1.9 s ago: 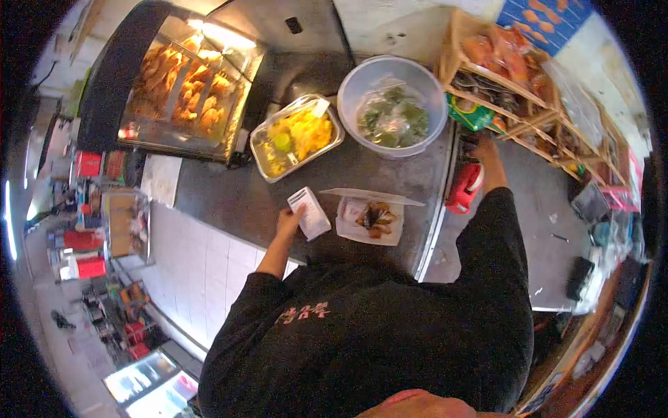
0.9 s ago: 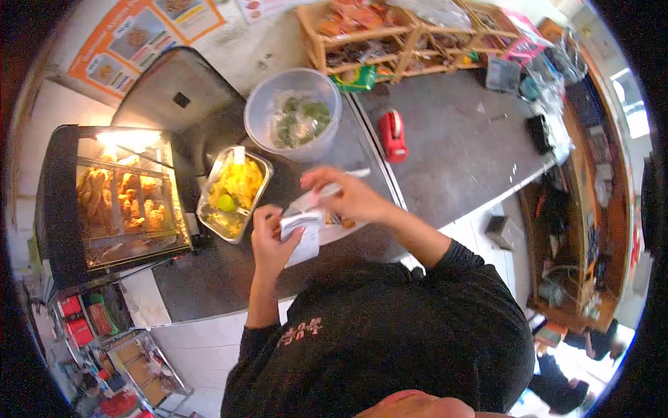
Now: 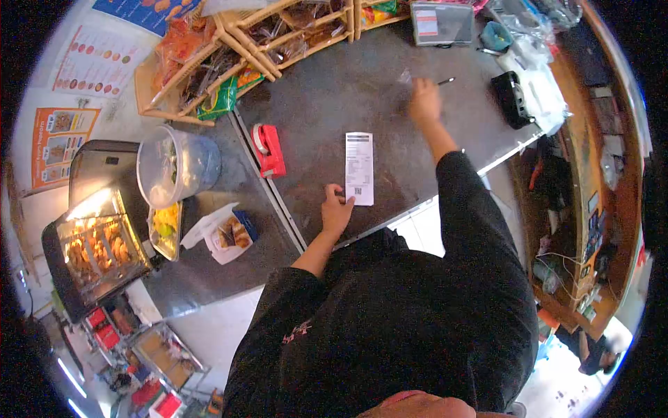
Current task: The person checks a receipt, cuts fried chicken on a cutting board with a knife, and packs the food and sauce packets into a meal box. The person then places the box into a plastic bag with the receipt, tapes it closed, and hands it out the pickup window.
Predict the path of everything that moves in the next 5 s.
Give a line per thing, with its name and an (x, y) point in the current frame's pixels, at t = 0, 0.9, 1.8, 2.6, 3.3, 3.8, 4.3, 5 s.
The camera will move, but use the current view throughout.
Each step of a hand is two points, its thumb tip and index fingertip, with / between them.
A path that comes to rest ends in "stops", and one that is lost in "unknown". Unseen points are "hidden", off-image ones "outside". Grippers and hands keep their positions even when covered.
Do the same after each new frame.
white paper receipt: (359, 168) (372, 162) (372, 162) (372, 162) (372, 162) (384, 158) stops
black pen: (446, 82) (417, 115) (376, 158) (368, 171) (376, 167) (383, 184) (377, 192) (377, 192)
left hand: (352, 198)/(341, 189) (369, 203)/(372, 189) (378, 212)/(375, 195) (379, 214)/(377, 196) (375, 221)/(374, 200) (333, 231)/(336, 219) unknown
right hand: (414, 97)/(414, 79) (426, 122)/(427, 116) (379, 165)/(382, 158) (377, 180)/(379, 175) (382, 180)/(384, 176) (399, 189)/(392, 175) unknown

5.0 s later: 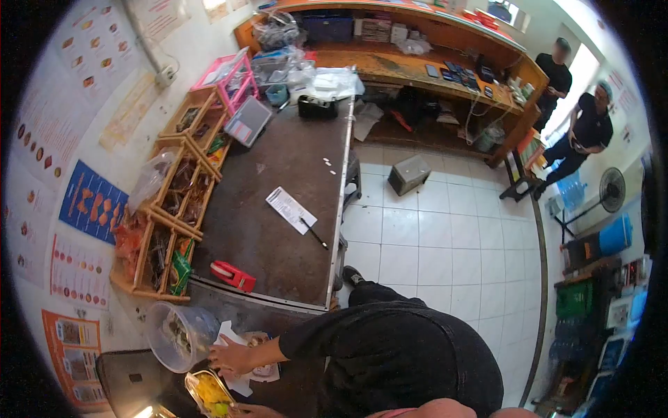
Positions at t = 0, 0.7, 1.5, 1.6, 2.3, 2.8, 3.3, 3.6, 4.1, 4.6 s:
orange and blue meal box: (254, 357) (267, 334) (289, 300) (295, 287) (286, 285) (279, 285) (290, 282) (294, 278) stops
left hand: (242, 399)/(236, 402) (256, 356)/(245, 367) (256, 320)/(259, 319) (258, 312)/(261, 311) (272, 274)/(266, 280) (262, 271)/(268, 285) (274, 278)/(280, 280) (273, 279)/(281, 287) (295, 282)/(267, 270) (309, 285)/(290, 261)
right hand: (224, 374)/(211, 365) (273, 341)/(256, 312) (262, 279)/(269, 280) (265, 264)/(273, 269) (293, 248)/(294, 236) (285, 246)/(290, 243) (293, 245)/(297, 243) (292, 240)/(299, 239) (307, 261)/(287, 254) (314, 262)/(296, 269)

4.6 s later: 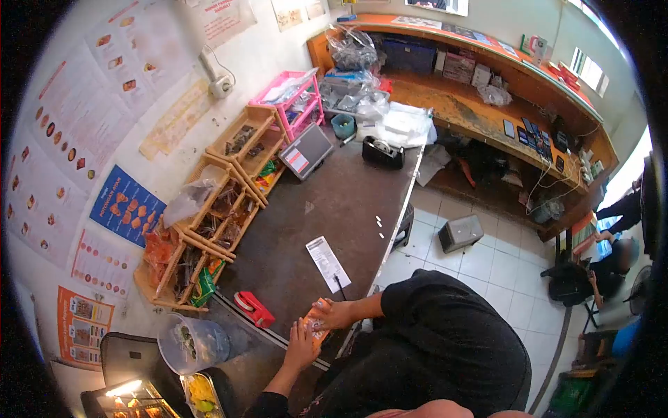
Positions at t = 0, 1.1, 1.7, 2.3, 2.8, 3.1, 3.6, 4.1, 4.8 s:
orange and blue meal box: (315, 325) (327, 285) (329, 280) (332, 274) (324, 253) (366, 179) (374, 173) (374, 173) (361, 175)
left hand: (321, 348)/(310, 322) (338, 295)/(329, 277) (345, 292)/(325, 272) (343, 283)/(325, 261) (345, 247)/(316, 244) (378, 184)/(357, 167) (386, 177)/(368, 160) (384, 175)/(368, 160) (381, 135)/(367, 123)
right hand: (333, 328)/(314, 330) (349, 278)/(336, 289) (352, 276)/(336, 279) (358, 270)/(338, 274) (389, 148)/(385, 138) (390, 142)/(393, 153) (405, 153)/(410, 158) (380, 172)/(387, 178) (421, 113)/(419, 114)

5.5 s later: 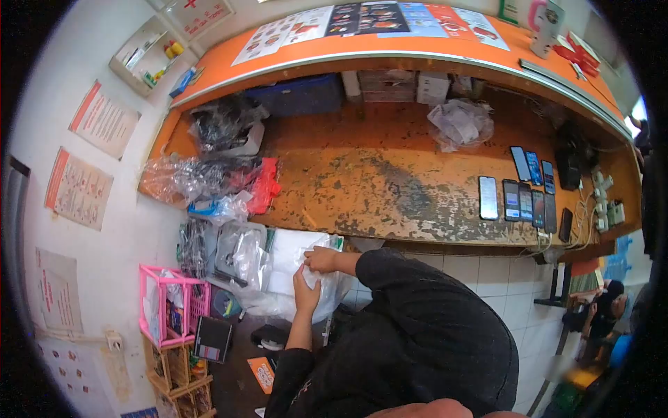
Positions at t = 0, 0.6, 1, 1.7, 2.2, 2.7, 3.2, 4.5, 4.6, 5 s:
clear plastic bag: (311, 272) (299, 269) (281, 259) (259, 242) (275, 293) (231, 399) outside (219, 384) (241, 378) (234, 392)
left hand: (318, 281)/(302, 265) (304, 271)/(297, 262) (303, 271)/(299, 265) (247, 293)/(266, 268) (246, 337)/(243, 325) (204, 414)/(200, 388) outside (234, 386)/(227, 389) (244, 381)/(234, 382) (234, 398)/(233, 401)
right hand: (318, 271)/(318, 270) (292, 261)/(293, 262) (259, 231)/(268, 231) (264, 195)/(267, 192) (303, 201)/(304, 208) (238, 352)/(228, 342) (259, 404)/(258, 399) (225, 385)/(220, 378) (217, 371)/(207, 364) (246, 266)/(243, 261)

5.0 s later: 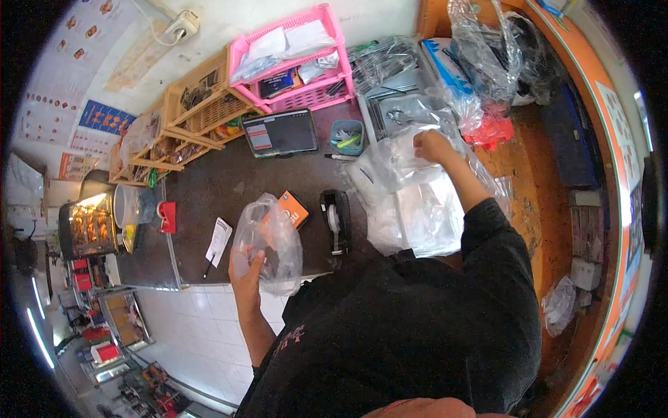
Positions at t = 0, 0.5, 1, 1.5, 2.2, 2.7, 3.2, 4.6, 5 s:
clear plastic bag: (267, 243) (286, 247) (295, 229) (284, 256) (202, 291) (211, 285) (213, 278) (210, 251) (211, 269)
left hand: (260, 250)/(251, 247) (271, 244)/(265, 243) (274, 221)/(271, 217) (262, 290)/(256, 278) (178, 303)/(171, 301) (188, 294)/(178, 290) (187, 277)/(193, 274) (197, 259)/(188, 254) (180, 265)/(185, 268)
right hand: (417, 153)/(419, 146) (422, 129)/(422, 126) (418, 128)/(401, 115) (288, 231)/(288, 226) (222, 280)/(225, 271) (223, 273)/(228, 269) (236, 277)/(240, 271) (225, 264)/(232, 255) (222, 236)/(222, 224)

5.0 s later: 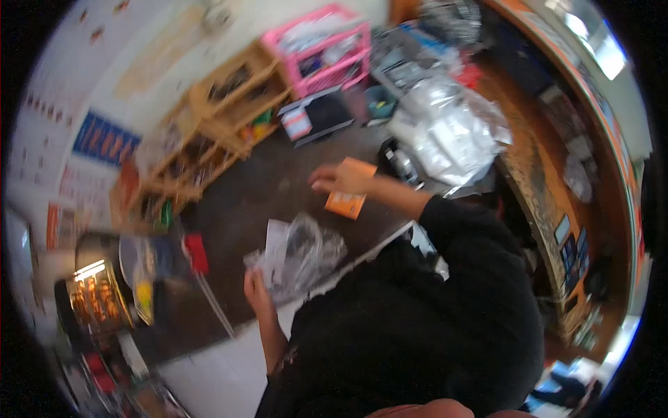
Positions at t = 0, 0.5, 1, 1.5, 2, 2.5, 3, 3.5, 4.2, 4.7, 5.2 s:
orange and blue meal box: (351, 188) (351, 189) (271, 242) (305, 262) (331, 262) (311, 251) (302, 256) (323, 242) (363, 219) (318, 129) (338, 209)
clear plastic bag: (300, 256) (286, 274) (296, 281) (294, 270) (318, 267) (294, 264) (283, 265) (302, 248) (351, 204) (327, 122) (339, 195)
left hand: (256, 269)/(262, 272) (258, 287)/(264, 280) (269, 280)/(283, 272) (260, 286)/(269, 272) (281, 280)/(276, 262) (257, 283)/(251, 279) (270, 274)/(261, 265) (323, 275)/(283, 246) (353, 168)/(335, 156) (319, 129)/(301, 122) (328, 187)/(320, 187)
right hand: (319, 193)/(310, 184) (364, 205)/(320, 198) (266, 276)/(242, 219) (312, 281)/(279, 258) (335, 279)/(319, 253) (339, 239)/(327, 234) (311, 245)/(298, 243) (278, 235)/(280, 244) (362, 142)/(348, 162) (403, 110)/(405, 118) (371, 97)/(370, 97)

